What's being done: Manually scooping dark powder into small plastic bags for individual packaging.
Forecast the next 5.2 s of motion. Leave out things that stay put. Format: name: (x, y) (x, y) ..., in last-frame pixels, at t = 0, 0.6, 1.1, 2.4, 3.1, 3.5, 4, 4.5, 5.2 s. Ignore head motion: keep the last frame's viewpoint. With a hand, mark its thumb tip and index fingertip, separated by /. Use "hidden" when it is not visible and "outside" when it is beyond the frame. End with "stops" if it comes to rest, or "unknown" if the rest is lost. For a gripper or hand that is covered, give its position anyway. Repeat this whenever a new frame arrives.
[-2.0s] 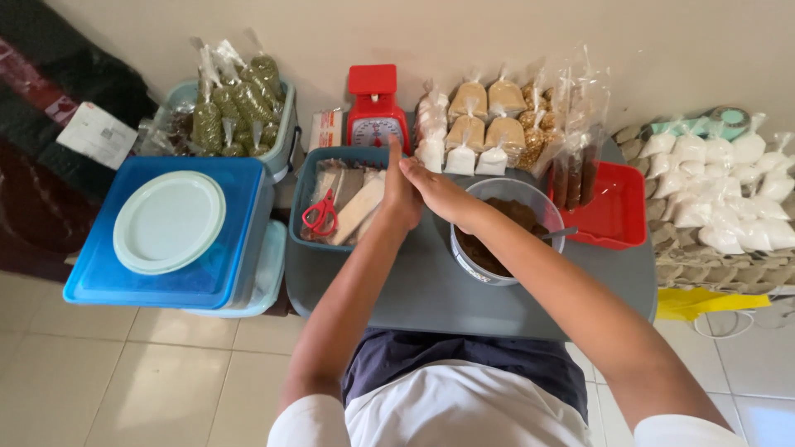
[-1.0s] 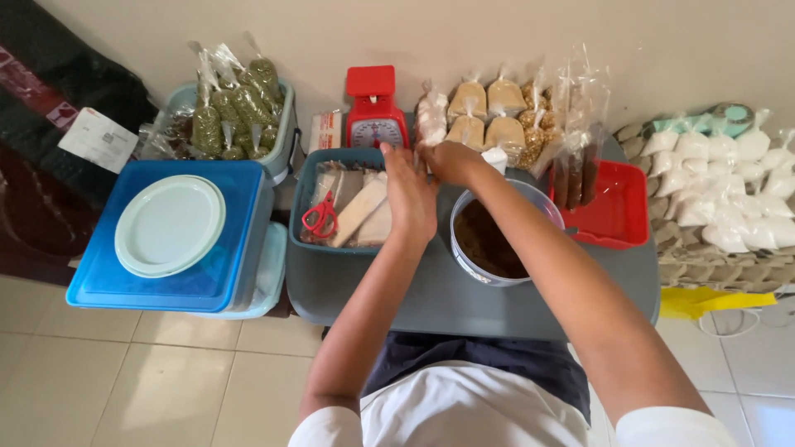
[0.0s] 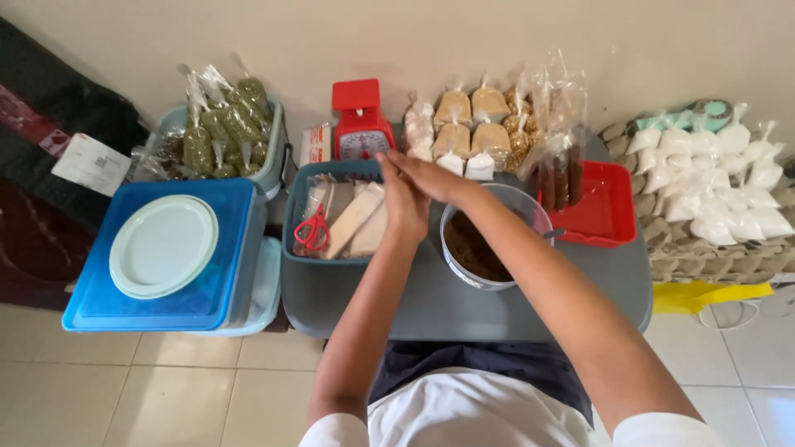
narrow clear plastic bag: hidden hidden hidden hidden hidden hidden hidden (375, 173) (402, 145)
pack of empty plastic bags: (353, 220) (353, 220) (353, 220) (361, 207) (352, 209) (352, 205) (351, 203) (358, 203) (359, 198)
round tub of dark powder: (497, 237) (497, 237) (478, 228) stops
left hand: (375, 152)/(406, 145) (447, 180)/(434, 166) (434, 199)/(437, 189) (368, 217)/(358, 189) (378, 218)/(359, 192) (366, 209)/(355, 187) (380, 201)/(366, 173) (382, 194)/(371, 188) (379, 198)/(368, 191)
right hand: (394, 153)/(392, 137) (454, 102)/(428, 112) (559, 229)/(561, 205) (414, 198)/(413, 177) (369, 198)/(371, 178) (373, 183)/(370, 168) (372, 184)/(376, 177) (381, 164)/(382, 157) (438, 103)/(435, 98)

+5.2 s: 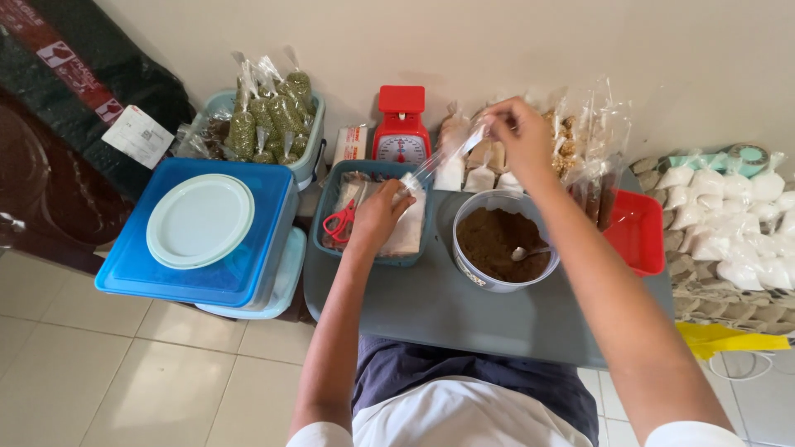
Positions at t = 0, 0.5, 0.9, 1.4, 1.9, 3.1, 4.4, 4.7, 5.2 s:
metal spoon: (532, 251) (532, 251) (532, 251) (532, 251) (532, 251) (551, 246) (550, 248) (547, 251) (530, 258)
narrow clear plastic bag: (447, 153) (503, 152) (513, 193) (470, 247) (466, 282) (452, 258) (472, 255) (477, 256) (481, 262)
pack of empty plastic bags: (397, 199) (396, 200) (389, 218) stops
left hand: (415, 201)/(404, 193) (402, 197)/(393, 175) (454, 235)/(438, 192) (478, 264)/(475, 238) (452, 281)/(449, 280) (457, 262)/(457, 255) (489, 260)/(479, 239) (495, 259)/(494, 244) (511, 275)/(512, 238)
right hand: (488, 117)/(486, 111) (586, 119)/(591, 112) (541, 193)/(550, 178) (480, 253)/(484, 233) (518, 247)/(501, 234) (564, 262)/(555, 247) (605, 246)/(576, 241) (587, 242)/(557, 244) (563, 238)/(536, 249)

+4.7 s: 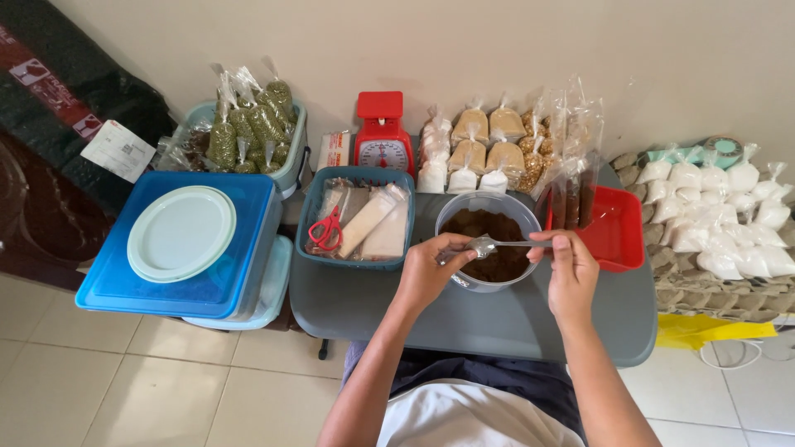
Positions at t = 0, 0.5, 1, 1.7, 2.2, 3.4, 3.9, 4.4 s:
metal spoon: (512, 243) (494, 251) (500, 250) (500, 239) (501, 241) (491, 241) (496, 239) (506, 238)
narrow clear plastic bag: (457, 253) (460, 259) (459, 257) (444, 264) stops
left hand: (475, 256)/(474, 241) (490, 271)/(489, 234) (476, 270)/(474, 240) (460, 253)/(458, 242) (453, 245)/(456, 240) (462, 260)/(460, 237) (456, 250)/(458, 240) (452, 244)/(458, 236)
right hand: (563, 235)/(535, 239) (539, 233)/(514, 245) (554, 232)/(528, 246) (560, 226)/(534, 237) (558, 226)/(533, 239) (545, 224)/(521, 237) (550, 224)/(526, 237) (567, 224)/(542, 234)

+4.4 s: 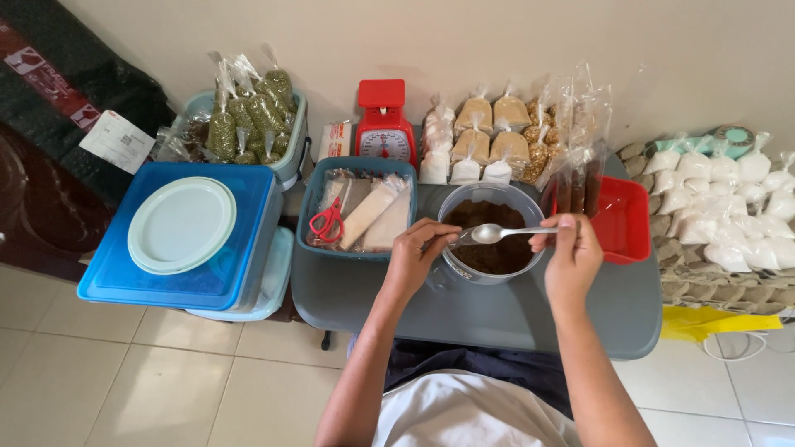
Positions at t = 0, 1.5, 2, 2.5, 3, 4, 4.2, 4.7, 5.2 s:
metal spoon: (511, 231) (505, 236) (500, 242) (519, 234) (534, 224) (510, 225) (513, 220) (509, 221) (503, 219)
narrow clear plastic bag: (445, 253) (448, 254) (448, 251) (452, 253) (459, 254) (460, 247) stops
left hand: (454, 236)/(460, 228) (453, 238)/(456, 232) (453, 238)/(456, 233) (457, 240)/(461, 233) (467, 243)/(469, 237) (471, 238)/(472, 233) (472, 242)/(474, 230) (473, 246)/(470, 226) (466, 241)/(465, 231)
right hand: (572, 216)/(546, 226) (531, 223)/(521, 224) (522, 227)/(510, 230) (558, 218)/(538, 219) (589, 201)/(563, 209) (553, 195)/(531, 208) (559, 189)/(535, 204) (552, 186)/(529, 204) (538, 187)/(517, 205)

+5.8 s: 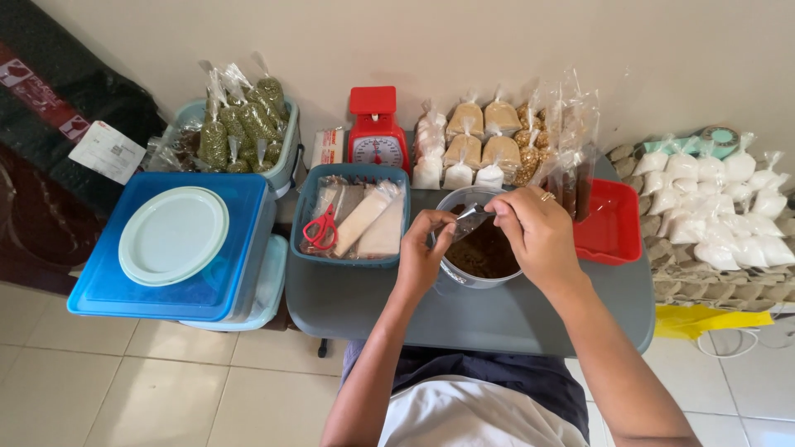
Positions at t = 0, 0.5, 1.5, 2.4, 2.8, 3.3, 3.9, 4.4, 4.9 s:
metal spoon: (479, 214) (478, 209) (499, 241) (503, 241) (503, 240) (502, 245) (510, 239) (535, 214) (524, 213)
right hand: (498, 202)/(491, 214) (508, 215)/(490, 216) (498, 230)/(494, 235) (520, 221)/(512, 231) (530, 216)/(515, 228) (520, 223)/(512, 233) (538, 216)/(522, 228) (590, 189)/(565, 198) (575, 185)/(551, 197)

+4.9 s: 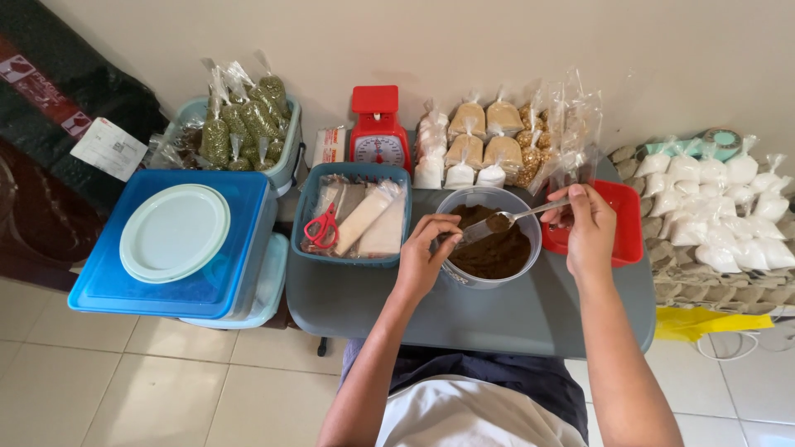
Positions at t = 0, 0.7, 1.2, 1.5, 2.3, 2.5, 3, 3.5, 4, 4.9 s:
metal spoon: (525, 214) (507, 223) (502, 218) (496, 215) (524, 214) (499, 225) (494, 240) (498, 234) (492, 240) (539, 218)
left hand: (459, 236)/(459, 234) (466, 234)/(465, 233) (470, 233)/(465, 232) (457, 227)/(459, 228) (445, 226)/(450, 227) (448, 226)/(451, 227) stops
right hand: (577, 187)/(552, 198) (550, 194)/(527, 207) (542, 207)/(522, 216) (538, 218)/(518, 219) (569, 200)/(546, 205) (521, 215)/(511, 216) (495, 231)/(489, 233) (520, 217)/(504, 223) (496, 229)/(491, 235) (591, 197)/(568, 202)

